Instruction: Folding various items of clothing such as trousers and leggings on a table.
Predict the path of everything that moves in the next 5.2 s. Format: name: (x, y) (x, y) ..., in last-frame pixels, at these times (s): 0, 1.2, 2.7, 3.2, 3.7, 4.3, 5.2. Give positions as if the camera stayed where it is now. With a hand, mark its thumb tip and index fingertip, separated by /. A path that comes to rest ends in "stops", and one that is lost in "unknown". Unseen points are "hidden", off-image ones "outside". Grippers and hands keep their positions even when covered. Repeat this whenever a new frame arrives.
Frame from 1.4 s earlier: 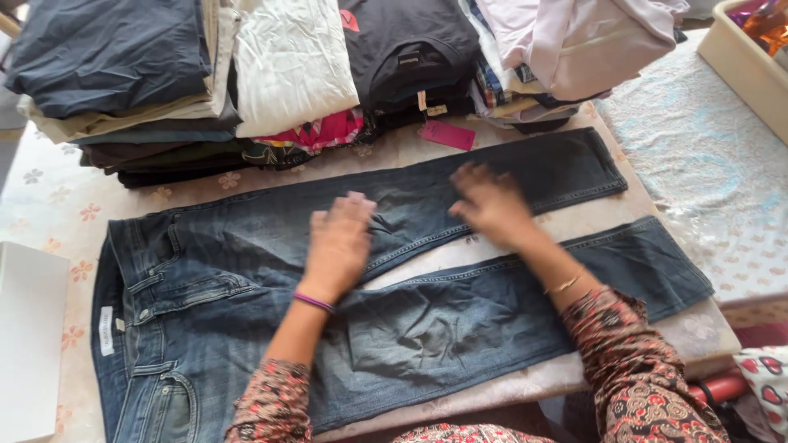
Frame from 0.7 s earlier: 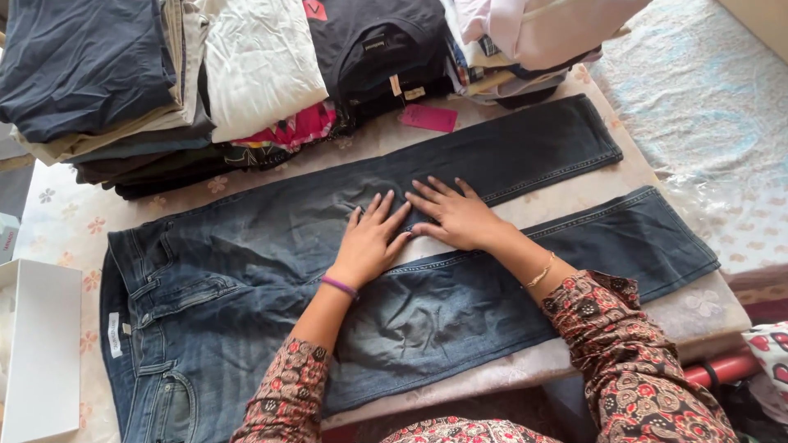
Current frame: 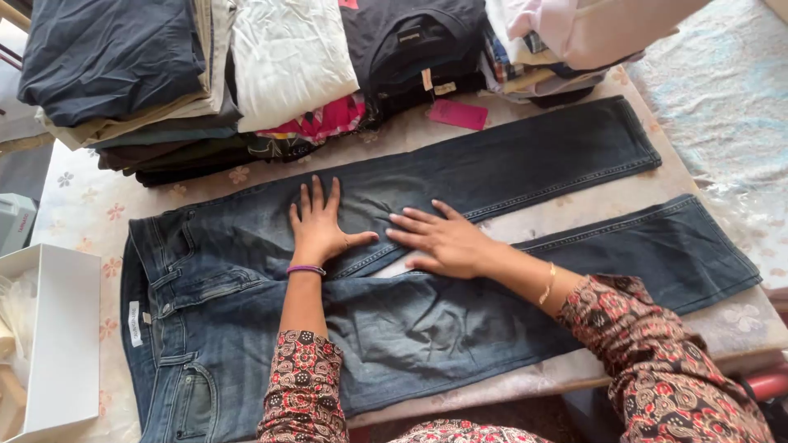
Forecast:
left hand: (376, 239)/(333, 177) (379, 245)/(339, 178) (337, 208)/(296, 180) (434, 232)/(423, 189) (379, 214)/(353, 179) (320, 200)/(277, 181) (406, 214)/(391, 171)
right hand: (414, 254)/(397, 220) (400, 226)/(392, 193) (519, 146)/(544, 112) (432, 187)/(426, 156) (449, 173)/(454, 140) (487, 138)/(503, 108) (421, 219)/(413, 184)

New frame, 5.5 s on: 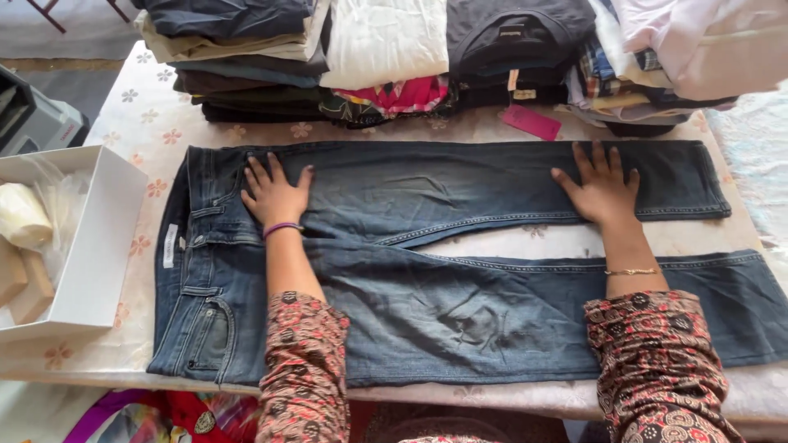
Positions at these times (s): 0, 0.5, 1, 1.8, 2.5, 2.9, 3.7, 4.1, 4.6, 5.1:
faded blue jeans: (400, 256) (403, 258) (418, 266) (425, 255) (420, 261) (420, 261) (420, 261) (433, 256) (425, 254) (439, 287)
left hand: (317, 167)/(278, 150) (399, 240)/(395, 234) (368, 250)/(359, 242) (408, 254)/(419, 232) (382, 345)/(367, 286) outside (315, 287)/(302, 246) (210, 162)/(200, 148) (179, 152)/(179, 140) (150, 350)/(153, 335)
right hand: (550, 176)/(570, 145) (555, 167)/(579, 140) (596, 248)/(599, 218) (632, 259)/(650, 227) (649, 252)/(677, 225) (547, 303)/(546, 259) (560, 297)/(549, 259) (599, 197)/(590, 182) (617, 174)/(625, 160) unknown

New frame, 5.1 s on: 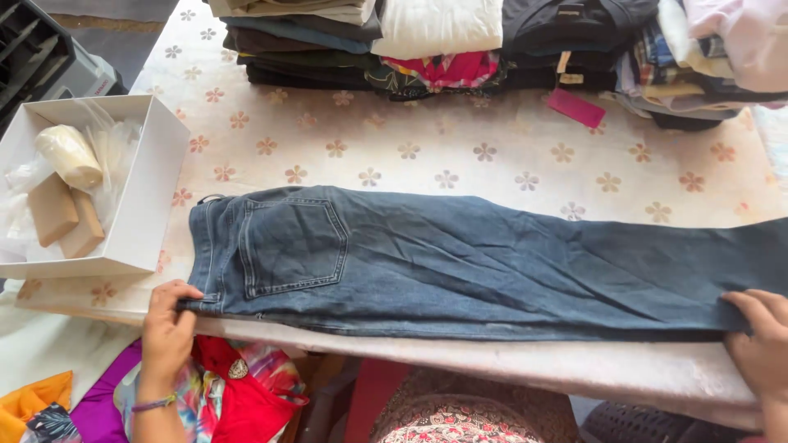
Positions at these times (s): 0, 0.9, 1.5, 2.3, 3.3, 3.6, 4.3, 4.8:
faded blue jeans: (462, 265) (443, 250) (452, 280) (458, 276) (472, 257) (476, 252) (461, 208) (467, 209)
left hand: (183, 306)/(186, 292) (303, 202)/(307, 185) (364, 305)/(363, 287) (356, 223)/(374, 208) (351, 324)/(347, 299) (225, 211)/(221, 225) (211, 150)/(144, 93) (411, 253)/(417, 246)

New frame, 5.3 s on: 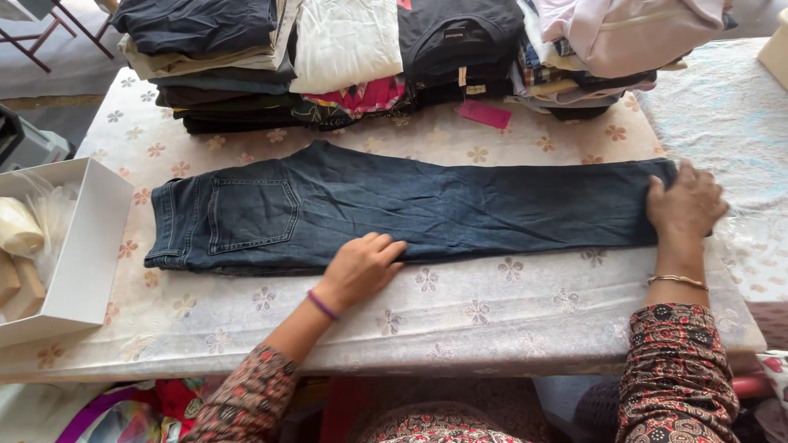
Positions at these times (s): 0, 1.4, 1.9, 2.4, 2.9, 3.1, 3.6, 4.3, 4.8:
faded blue jeans: (406, 212) (396, 215) (396, 215) (405, 214) (361, 216) (336, 220) (348, 224) (330, 218) (343, 225)
left hand: (401, 268)/(402, 245) (419, 239)/(404, 181) (452, 249)/(454, 208) (403, 213)/(384, 175) (454, 246)/(458, 210) (364, 169)/(391, 168) (351, 204)/(328, 151) (353, 181)/(340, 127) (332, 216)/(346, 201)
right hand: (646, 179)/(676, 162) (573, 187)/(596, 159) (505, 228)/(501, 194) (665, 187)/(712, 183) (611, 128)/(617, 80) (438, 163)/(426, 99) (422, 200)/(417, 166) (384, 322)/(368, 278) (436, 274)/(466, 277)

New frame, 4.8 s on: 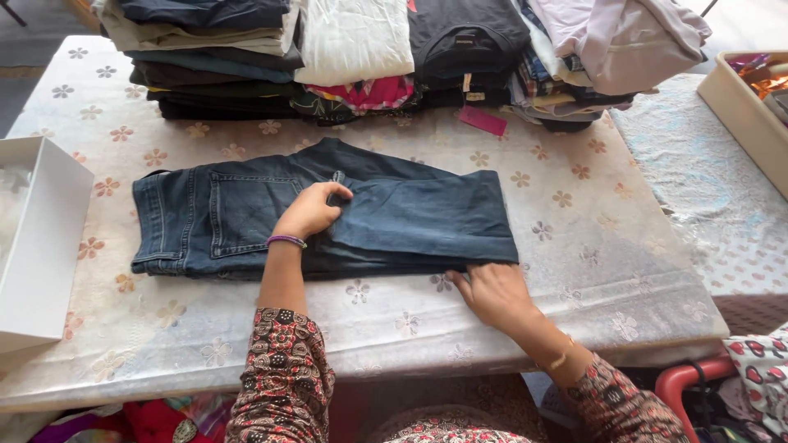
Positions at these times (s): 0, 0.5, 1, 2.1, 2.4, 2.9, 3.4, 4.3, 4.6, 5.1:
faded blue jeans: (351, 221) (344, 221) (346, 223) (333, 240) (318, 226) (315, 234) (321, 237) (326, 231) (321, 226) (332, 222)
left hand: (335, 212)/(349, 197) (335, 212)/(317, 205) (356, 191)/(346, 170) (271, 206)/(266, 183) (232, 201)/(228, 187) (317, 217)/(302, 182) (257, 215)/(208, 209) (237, 172)/(204, 149) (262, 208)/(223, 213) (278, 232)/(237, 178)
right hand: (447, 274)/(473, 277) (493, 219)/(507, 192) (484, 216)/(489, 185) (319, 190)/(305, 149) (351, 253)/(341, 216) (340, 225)/(326, 190) (362, 214)/(373, 170) (416, 247)/(422, 247) (369, 206)/(373, 204) (356, 189)/(344, 170)

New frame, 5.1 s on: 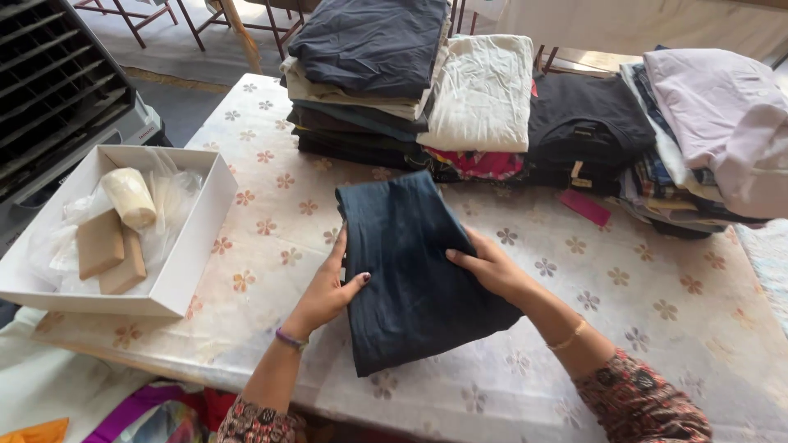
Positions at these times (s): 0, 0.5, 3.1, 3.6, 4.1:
faded blue jeans: (416, 273) (380, 13) (350, 39) stops
right hand: (447, 249)/(438, 227) outside unknown

